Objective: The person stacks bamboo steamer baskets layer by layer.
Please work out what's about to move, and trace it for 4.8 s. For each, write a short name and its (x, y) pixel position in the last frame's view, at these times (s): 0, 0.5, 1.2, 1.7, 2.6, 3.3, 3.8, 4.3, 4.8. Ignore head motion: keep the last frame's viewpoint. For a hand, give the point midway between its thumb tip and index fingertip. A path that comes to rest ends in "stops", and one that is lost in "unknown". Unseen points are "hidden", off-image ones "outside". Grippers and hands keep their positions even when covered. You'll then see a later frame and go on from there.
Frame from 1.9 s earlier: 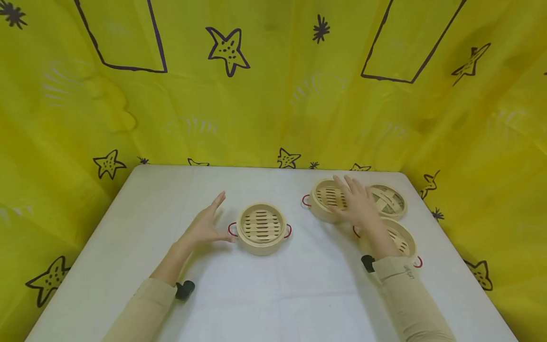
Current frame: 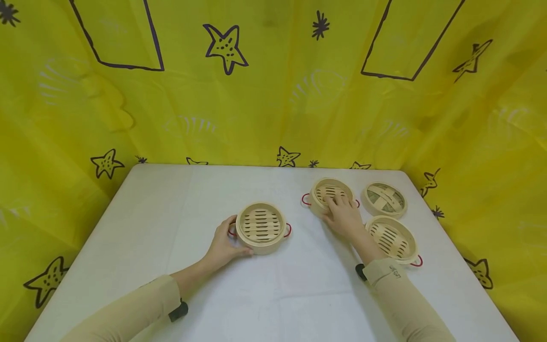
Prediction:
bamboo steamer basket with red handles: (331, 199) (330, 198) (330, 198) (325, 197) (308, 192) (288, 198) (274, 205) (269, 208) (265, 211)
right hand: (327, 206) (327, 211) (327, 210) (322, 209) (303, 209) (284, 218) (269, 225) (263, 228) (258, 232)

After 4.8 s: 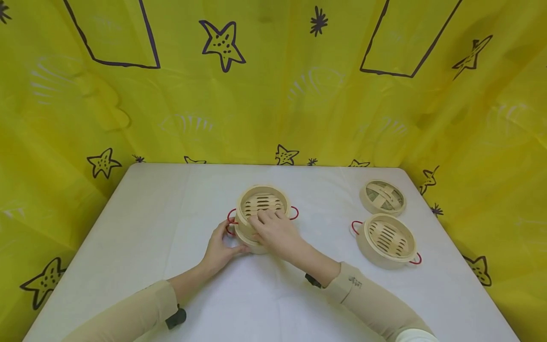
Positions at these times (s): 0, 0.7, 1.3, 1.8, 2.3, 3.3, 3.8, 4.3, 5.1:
right hand: (257, 231) (253, 233) (252, 235) (252, 235) (251, 234) (275, 229) (299, 222) (325, 220) (362, 229)

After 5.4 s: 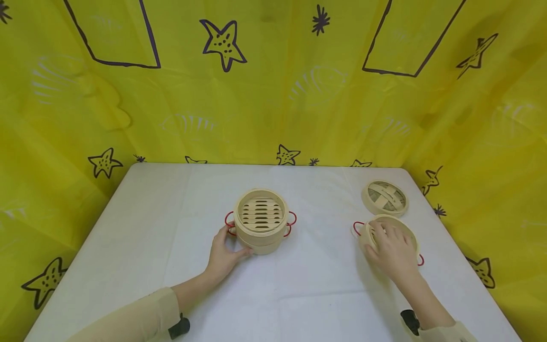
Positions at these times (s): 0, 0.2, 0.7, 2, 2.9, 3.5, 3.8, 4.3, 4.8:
bamboo steamer basket with red handles: (389, 240) (389, 240) (389, 240) (389, 240) (380, 233) (368, 216) (360, 207) (342, 195) (320, 186)
right hand: (373, 235) (377, 238) (381, 244) (381, 250) (374, 243) (363, 231) (355, 225) (338, 214) (319, 207)

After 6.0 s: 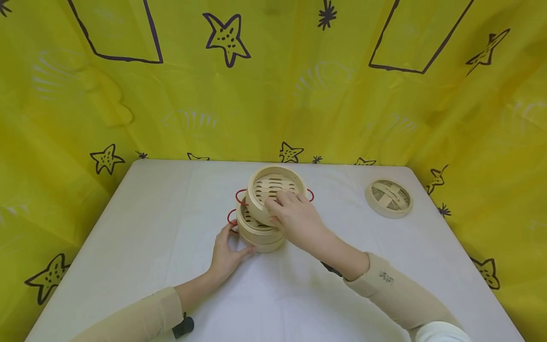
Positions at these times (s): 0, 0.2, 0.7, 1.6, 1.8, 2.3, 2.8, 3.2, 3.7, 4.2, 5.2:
bamboo steamer basket with red handles: (275, 195) (271, 196) (267, 199) stops
right hand: (274, 216) (269, 217) (264, 219) (260, 222) (260, 222) (260, 221) (263, 218) (276, 205) (307, 182) (341, 175) (390, 184)

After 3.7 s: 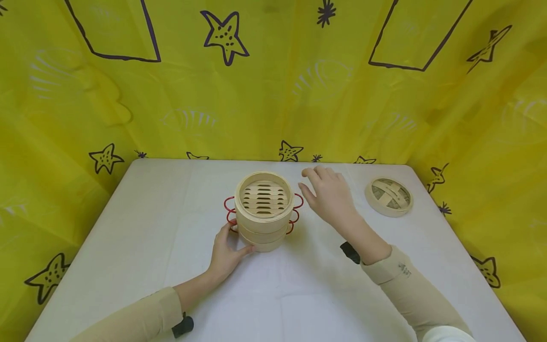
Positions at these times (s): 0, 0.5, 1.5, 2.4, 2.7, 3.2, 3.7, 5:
right hand: (306, 181) (341, 174) (390, 183) (400, 189) (400, 190) (399, 190) (400, 189) (398, 194)

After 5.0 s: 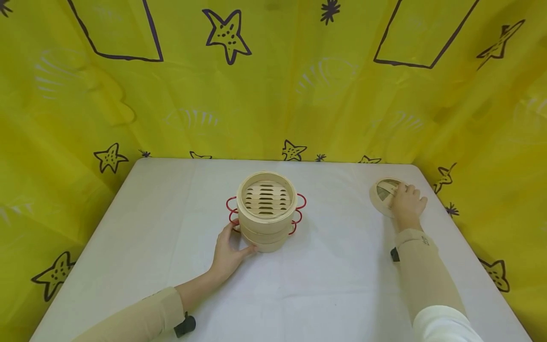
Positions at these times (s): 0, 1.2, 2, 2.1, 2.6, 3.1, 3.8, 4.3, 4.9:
round woven bamboo steamer lid: (391, 196) (381, 180) (356, 161) (353, 159) (331, 154) (306, 159) (275, 179) (267, 186) (265, 189)
right hand: (403, 194) (395, 172) (373, 157) (370, 154) (351, 149) (323, 151) (292, 170) (283, 177) (280, 180)

